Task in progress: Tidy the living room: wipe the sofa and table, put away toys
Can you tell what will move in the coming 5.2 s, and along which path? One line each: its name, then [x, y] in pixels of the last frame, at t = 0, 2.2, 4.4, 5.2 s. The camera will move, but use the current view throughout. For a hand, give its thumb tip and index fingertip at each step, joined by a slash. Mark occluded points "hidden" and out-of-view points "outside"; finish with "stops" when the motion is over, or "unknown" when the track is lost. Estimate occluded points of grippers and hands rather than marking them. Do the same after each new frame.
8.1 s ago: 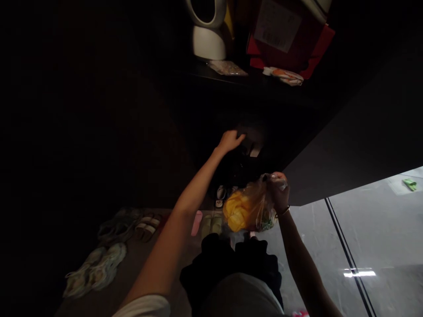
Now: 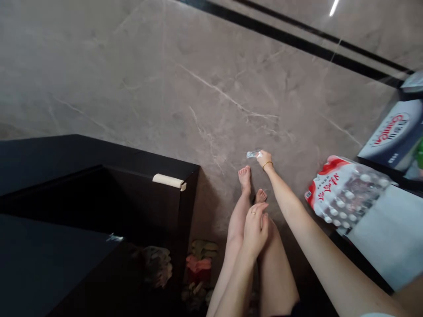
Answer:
crumpled white tissue: [253, 155] outside hidden hidden
right hand: [258, 154]/[257, 155] outside unknown

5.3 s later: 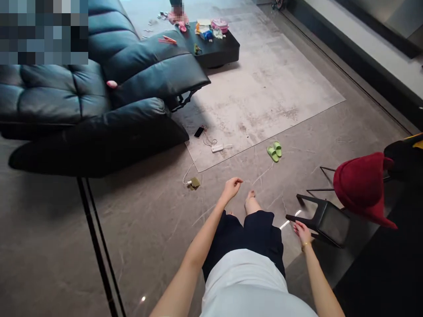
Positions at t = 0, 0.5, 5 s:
pink toy sticks: [168, 40] [168, 40] [117, 120]
left hand: [237, 184]/[241, 183] [244, 117]/[242, 121] unknown
right hand: [294, 223]/[294, 222] [293, 117]/[294, 121] [113, 116]/[117, 115]

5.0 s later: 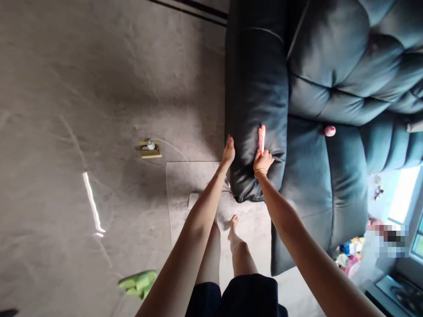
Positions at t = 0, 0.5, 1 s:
pink toy sticks: [262, 140] [318, 163] [332, 133]
right hand: [259, 151]/[258, 155] [308, 161]/[309, 160] [326, 138]/[336, 137]

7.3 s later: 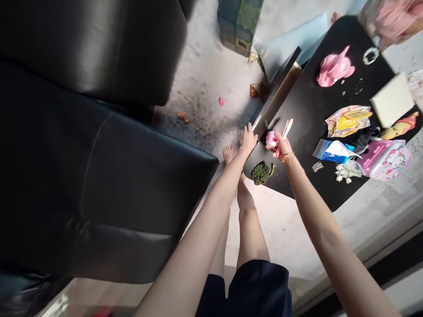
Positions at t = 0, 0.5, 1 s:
pink toy sticks: [284, 136] [259, 111] [237, 110]
small round pink toy: [272, 140] [249, 117] [239, 115]
wooden drawer with black front: [276, 90] [263, 78] [259, 78]
left hand: [254, 135]/[249, 123] [233, 121]/[231, 114] [229, 118]/[228, 109]
right hand: [274, 127]/[273, 131] [247, 106]/[249, 110] [241, 110]/[243, 108]

